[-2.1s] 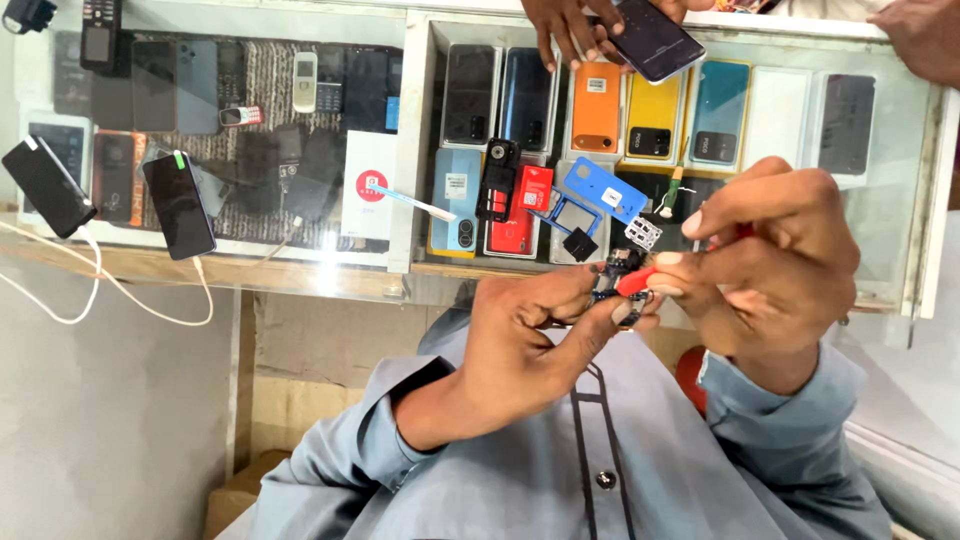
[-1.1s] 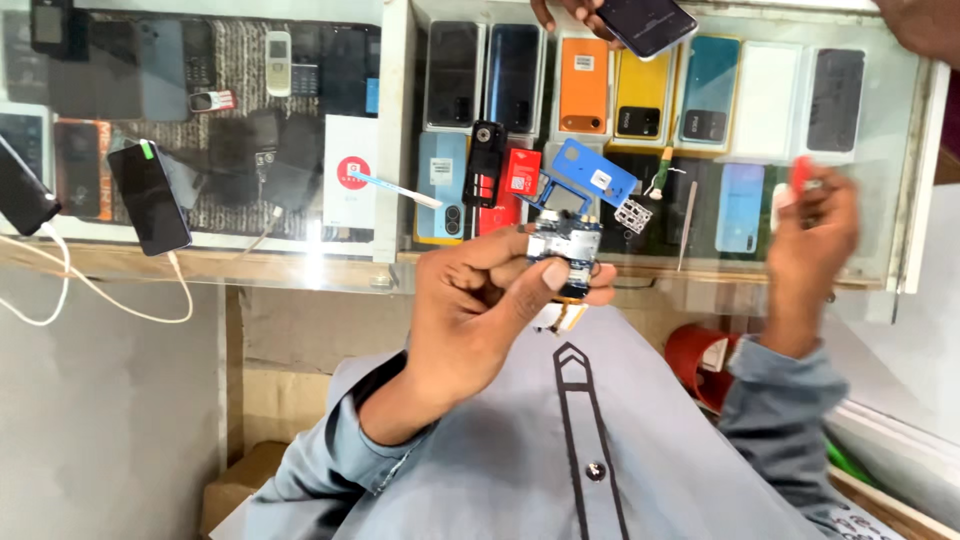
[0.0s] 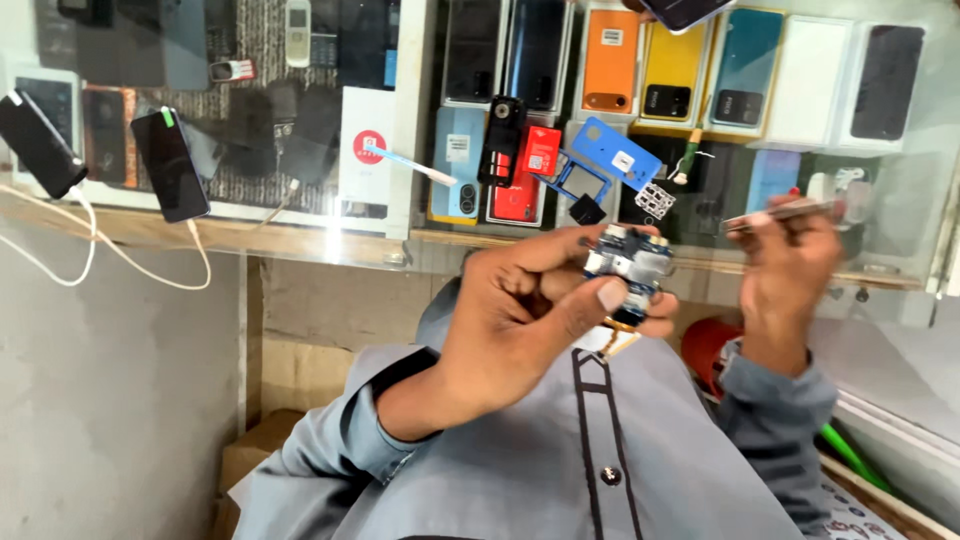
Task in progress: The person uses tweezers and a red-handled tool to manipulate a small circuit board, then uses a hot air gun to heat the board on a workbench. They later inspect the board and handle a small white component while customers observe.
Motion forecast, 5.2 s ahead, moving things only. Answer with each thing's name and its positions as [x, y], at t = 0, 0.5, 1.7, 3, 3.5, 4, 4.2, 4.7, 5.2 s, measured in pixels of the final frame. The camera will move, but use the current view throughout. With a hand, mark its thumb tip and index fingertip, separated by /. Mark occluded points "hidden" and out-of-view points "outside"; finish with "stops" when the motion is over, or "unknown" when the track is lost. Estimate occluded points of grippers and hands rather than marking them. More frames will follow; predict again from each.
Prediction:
small phone circuit board: [630, 270] [682, 321] [688, 345] [681, 326] [688, 332] [688, 333] [693, 334] stops
metal tweezers: [780, 214] [845, 393] [825, 441] [827, 419] [828, 454] [839, 440] [838, 439] [845, 429] [842, 437]
left hand: [612, 285]/[644, 231] [664, 341]/[691, 281] [671, 368]/[699, 329] [684, 354]/[689, 322] [685, 361]/[693, 332] [685, 355]/[691, 313] [686, 362]/[700, 312] [686, 362]/[704, 319] [685, 361]/[699, 328]
right hand: [757, 214]/[776, 202] [841, 371]/[904, 370] [769, 386]/[828, 388] [768, 362]/[850, 376] [746, 372]/[827, 391] [796, 384]/[841, 392] [799, 370]/[850, 380] [800, 361]/[829, 369] [779, 366]/[817, 369]

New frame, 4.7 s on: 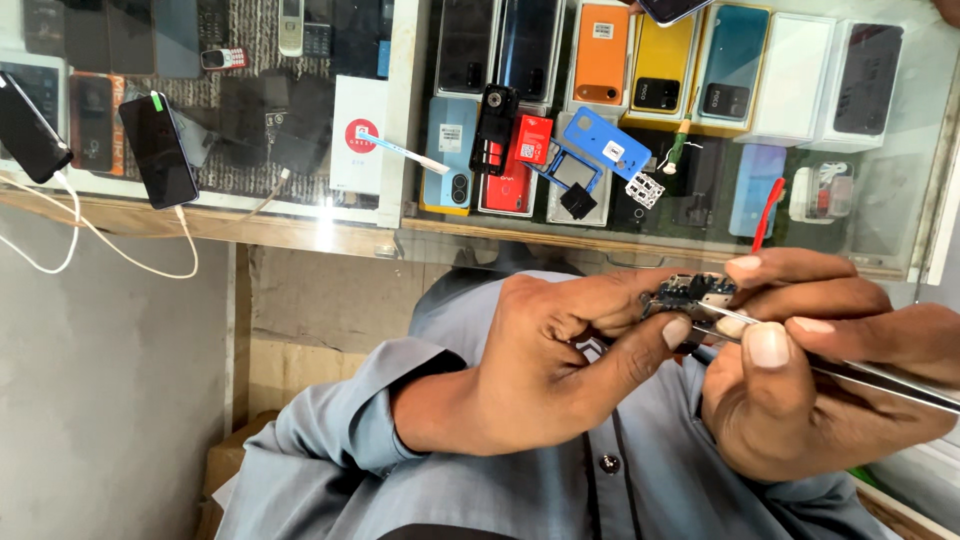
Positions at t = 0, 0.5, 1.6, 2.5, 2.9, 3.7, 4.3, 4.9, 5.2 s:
small phone circuit board: [689, 300] [686, 302] [684, 280] [681, 256] [682, 255] [699, 264] [698, 265] [671, 252] [673, 252]
metal tweezers: [833, 364] [829, 367] [828, 342] [827, 304] [829, 302] [838, 327] [837, 326] [879, 350] [883, 313]
left hand: [676, 325]/[694, 283] [676, 324]/[690, 291] [670, 295]/[685, 255] [667, 270]/[681, 229] [669, 270]/[686, 222] [677, 284]/[701, 246] [677, 283]/[693, 245] [656, 260]/[686, 237] [652, 261]/[681, 223]
right hand: [788, 321]/[816, 329] [768, 325]/[804, 329] [752, 288]/[805, 289] [752, 264]/[797, 263] [753, 265]/[797, 267] [780, 278]/[820, 282] [780, 285]/[819, 289] [829, 311]/[862, 311] [840, 275]/[860, 282]

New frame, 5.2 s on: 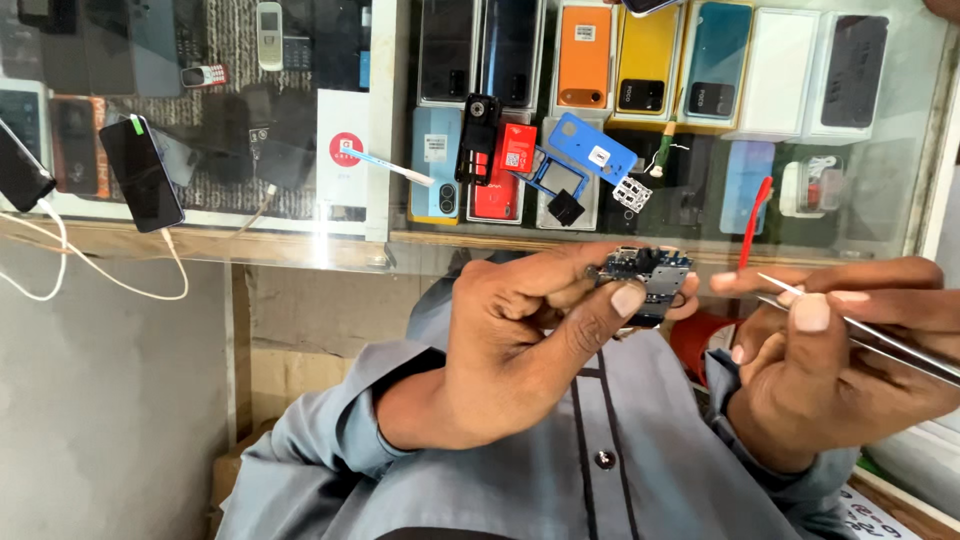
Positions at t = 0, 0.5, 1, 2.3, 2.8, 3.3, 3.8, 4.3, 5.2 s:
small phone circuit board: [648, 282] [682, 298] [690, 325] [705, 345] [706, 359] [705, 372] [700, 367] [698, 362] [673, 299]
metal tweezers: [862, 333] [869, 382] [825, 396] [841, 446] [830, 465] [825, 476] [819, 472] [823, 469] [870, 338]
left hand: [627, 292]/[655, 251] [653, 312]/[693, 278] [664, 346]/[701, 299] [665, 347]/[709, 329] [673, 378]/[720, 330] [670, 394]/[714, 342] [666, 379]/[708, 344] [668, 388]/[703, 334] [646, 318]/[678, 291]
right hand: [819, 295]/[840, 300] [830, 359]/[882, 350] [794, 383]/[876, 365] [756, 362]/[813, 410] [781, 398]/[871, 409] [793, 421]/[862, 415] [773, 402]/[836, 408] [771, 399]/[849, 392] [828, 319]/[936, 291]

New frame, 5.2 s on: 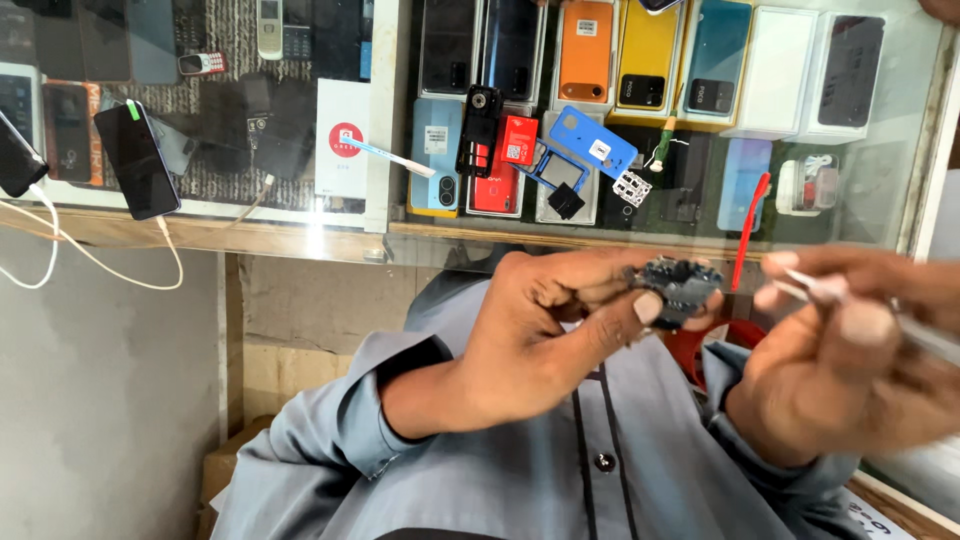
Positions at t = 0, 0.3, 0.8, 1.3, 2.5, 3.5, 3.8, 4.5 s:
small phone circuit board: [678, 289] [662, 269] [563, 204] [599, 225] [652, 228] [648, 230] [647, 236] [644, 240]
red toothbrush: [749, 229] [749, 229] [749, 229] [800, 173] hidden hidden [895, 107] outside
metal tweezers: [885, 318] [802, 196] [696, 222] [708, 207] stops
left hand: [651, 308]/[683, 282] [639, 278]/[669, 249] [553, 208]/[573, 179] [591, 231]/[614, 211] [649, 258]/[669, 213] [644, 263]/[666, 213] stops
right hand: [832, 310]/[938, 282] [748, 209]/[804, 173] [679, 251]/[701, 241] [757, 202]/[770, 205] [650, 239]/[716, 220] [642, 251]/[722, 223] [656, 239]/[729, 218] [933, 184]/[906, 186]

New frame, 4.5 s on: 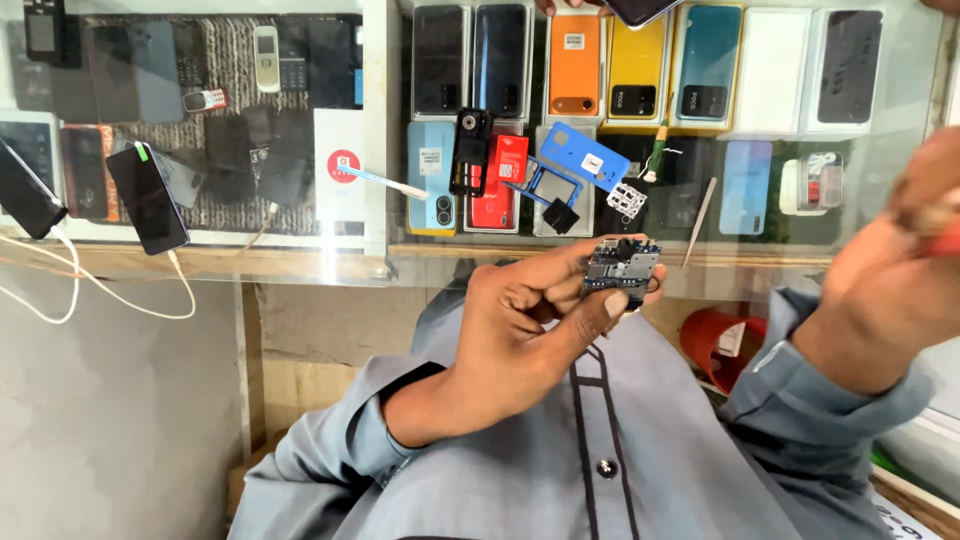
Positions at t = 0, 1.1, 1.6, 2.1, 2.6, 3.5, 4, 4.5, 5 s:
small phone circuit board: [621, 270] [577, 229] [628, 233] [610, 270] [601, 315] outside outside outside outside
red toothbrush: [939, 237] [763, 191] [745, 225] stops
left hand: [617, 297]/[637, 242] [579, 252]/[591, 207] [621, 248]/[639, 225] [573, 258]/[582, 237] [584, 320]/[589, 300] outside outside outside outside
right hand: [907, 207]/[887, 203] [751, 204]/[770, 185] [697, 235]/[699, 224] [644, 267]/[651, 256] [640, 354]/[645, 334] outside outside outside outside

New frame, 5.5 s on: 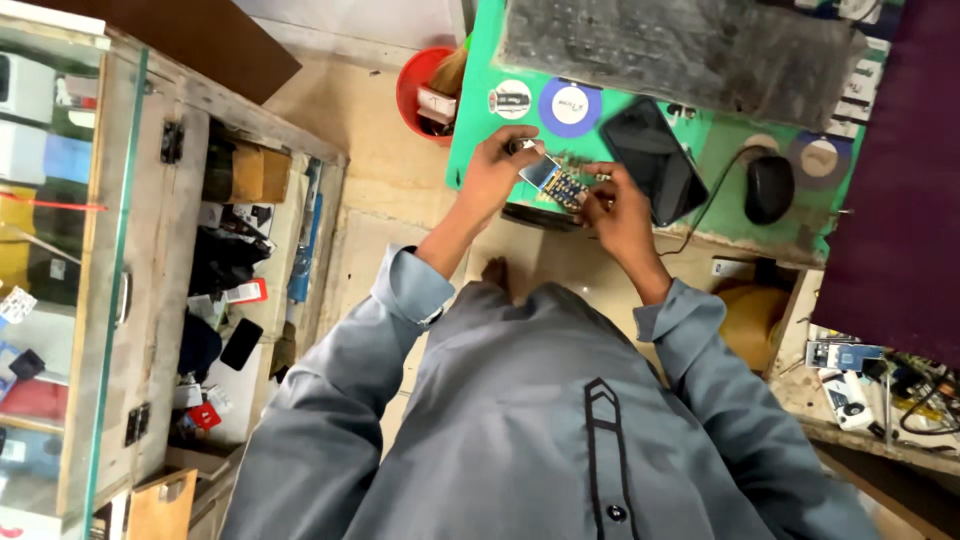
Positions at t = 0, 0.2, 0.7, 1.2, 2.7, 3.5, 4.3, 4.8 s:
yellow and black hot air gun: hidden hidden hidden hidden hidden [646, 358] [560, 280] [581, 249]
black smartphone: [654, 158] [654, 158] [654, 158] [654, 158] [654, 158] [654, 158] [639, 135] [661, 128]
left hand: [539, 151]/[535, 136] [537, 148]/[525, 124] [530, 180]/[534, 160] [689, 288]/[696, 282] [724, 354]/[733, 349] [652, 411]/[678, 375] [566, 290]/[583, 282] [589, 255]/[601, 250]
right hand: [585, 196]/[588, 171] [588, 189]/[601, 169] [638, 263]/[644, 252] outside outside [663, 428]/[710, 391] [630, 180]/[674, 110] [682, 248]/[672, 215]

